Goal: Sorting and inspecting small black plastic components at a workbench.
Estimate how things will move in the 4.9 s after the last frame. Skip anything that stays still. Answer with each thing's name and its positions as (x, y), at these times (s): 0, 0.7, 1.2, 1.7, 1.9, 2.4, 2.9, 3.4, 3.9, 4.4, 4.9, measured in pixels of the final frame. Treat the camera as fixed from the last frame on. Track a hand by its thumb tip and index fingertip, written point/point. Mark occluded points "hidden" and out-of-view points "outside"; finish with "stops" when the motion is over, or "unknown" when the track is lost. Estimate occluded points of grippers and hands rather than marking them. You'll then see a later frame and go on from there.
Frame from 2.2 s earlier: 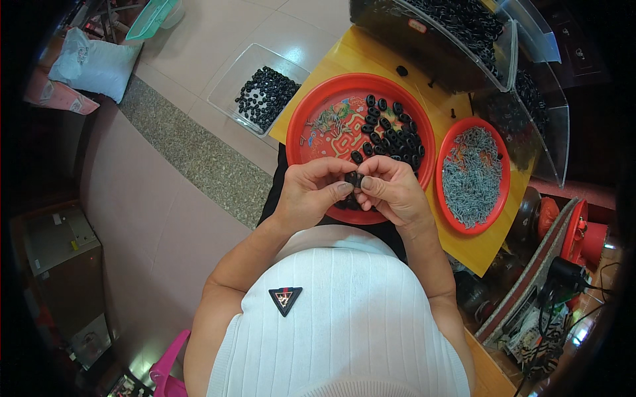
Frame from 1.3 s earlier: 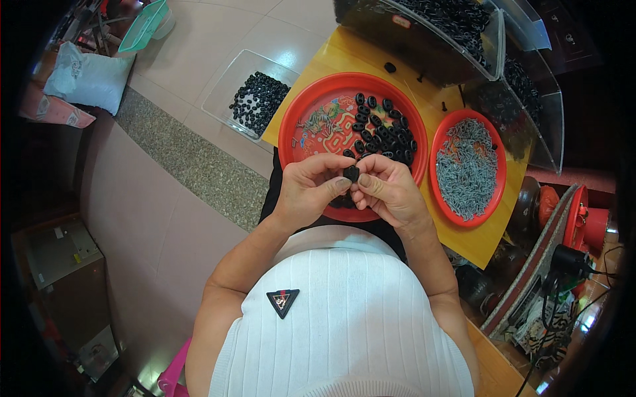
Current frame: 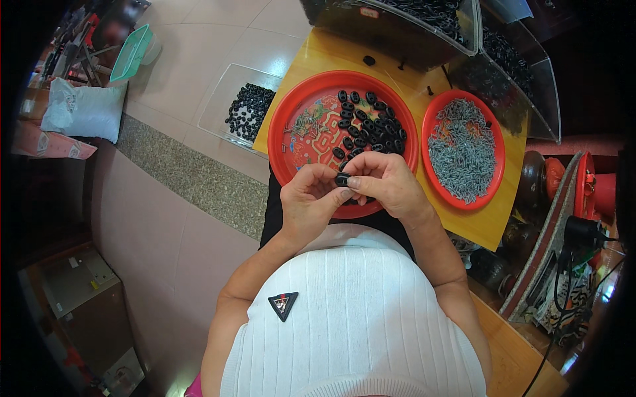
black oval plastic shell: hidden hidden hidden hidden hidden (377, 153) (379, 157) (356, 172) (355, 170) (338, 169) (341, 168)
left hand: (350, 191)/(340, 175) (310, 182)/(306, 176) (290, 179)/(287, 171) (289, 167)/(282, 152) (288, 151)/(286, 138) (285, 144)/(285, 139) (283, 147)/(287, 139) (285, 139)/(295, 130) (302, 151)/(300, 151) (321, 170)/(320, 165) (321, 167)/(319, 158)
right hand: (351, 178)/(346, 177) (523, 80)/(516, 72) (384, 157)/(381, 150) (381, 162)/(377, 156) (382, 162)/(381, 155) (386, 155)/(389, 154) (385, 158)/(384, 156) (359, 169)/(356, 167) (360, 165)/(352, 159) (343, 170)/(340, 166) (344, 172)/(340, 163)

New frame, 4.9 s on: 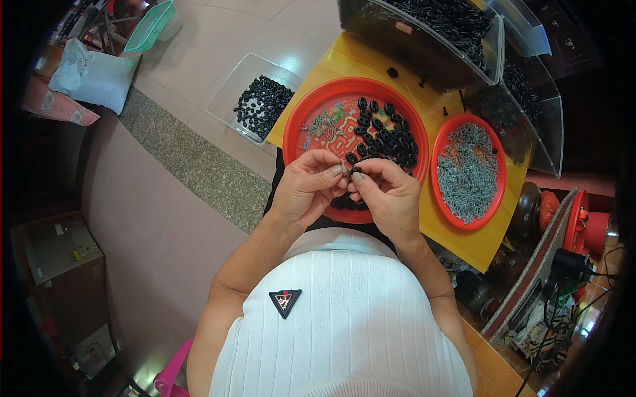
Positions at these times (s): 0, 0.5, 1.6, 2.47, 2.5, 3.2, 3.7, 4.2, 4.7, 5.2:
black oval plastic shell: (356, 172) (352, 174) (398, 176) (373, 178) (371, 178) (365, 177) (360, 180) (355, 180) stops
black oval plastic shell: (352, 158) (352, 158) (352, 158) (349, 164) (349, 165) (344, 174) (347, 178) stops
small metal spring: (346, 168) (347, 170) (392, 173) (367, 176) (366, 176) (359, 176) hidden hidden hidden hidden
left hand: (335, 169)/(335, 159) (337, 172)/(335, 159) (316, 155)/(322, 144) (347, 170)/(352, 155) (347, 171)/(353, 155) (338, 180)/(345, 163) (343, 186)/(348, 166) stops
right hand: (358, 177)/(355, 167) (356, 178)/(352, 170) (403, 176)/(399, 166) (377, 177)/(372, 173) (375, 177)/(370, 173) (365, 180)/(365, 176) (362, 181)/(361, 179) (358, 180)/(357, 180) stops

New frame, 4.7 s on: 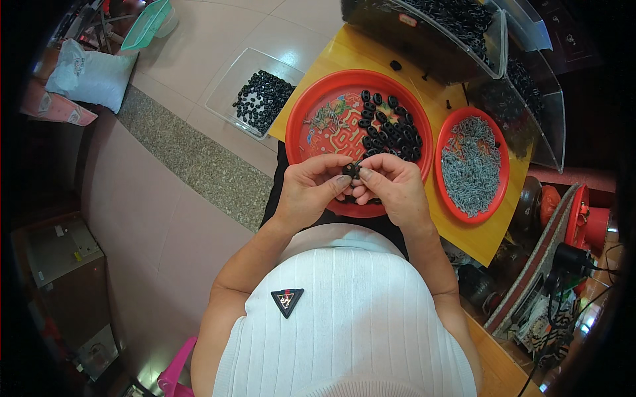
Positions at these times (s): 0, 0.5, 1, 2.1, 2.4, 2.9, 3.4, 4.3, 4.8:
left hand: (348, 179)/(351, 161) (349, 182)/(352, 164) (351, 189)/(357, 171) (355, 186)/(357, 165) (355, 187)/(355, 167) (359, 189)/(353, 170) (356, 185)/(352, 168) (355, 181)/(354, 172) (353, 181)/(355, 173)
right hand: (363, 171)/(358, 168) (363, 173)/(358, 170) (366, 181)/(361, 176) (365, 179)/(360, 173) (365, 171)/(358, 172) (365, 170)/(356, 175) (376, 158)/(359, 175) (370, 162)/(358, 176) (370, 162)/(360, 174)

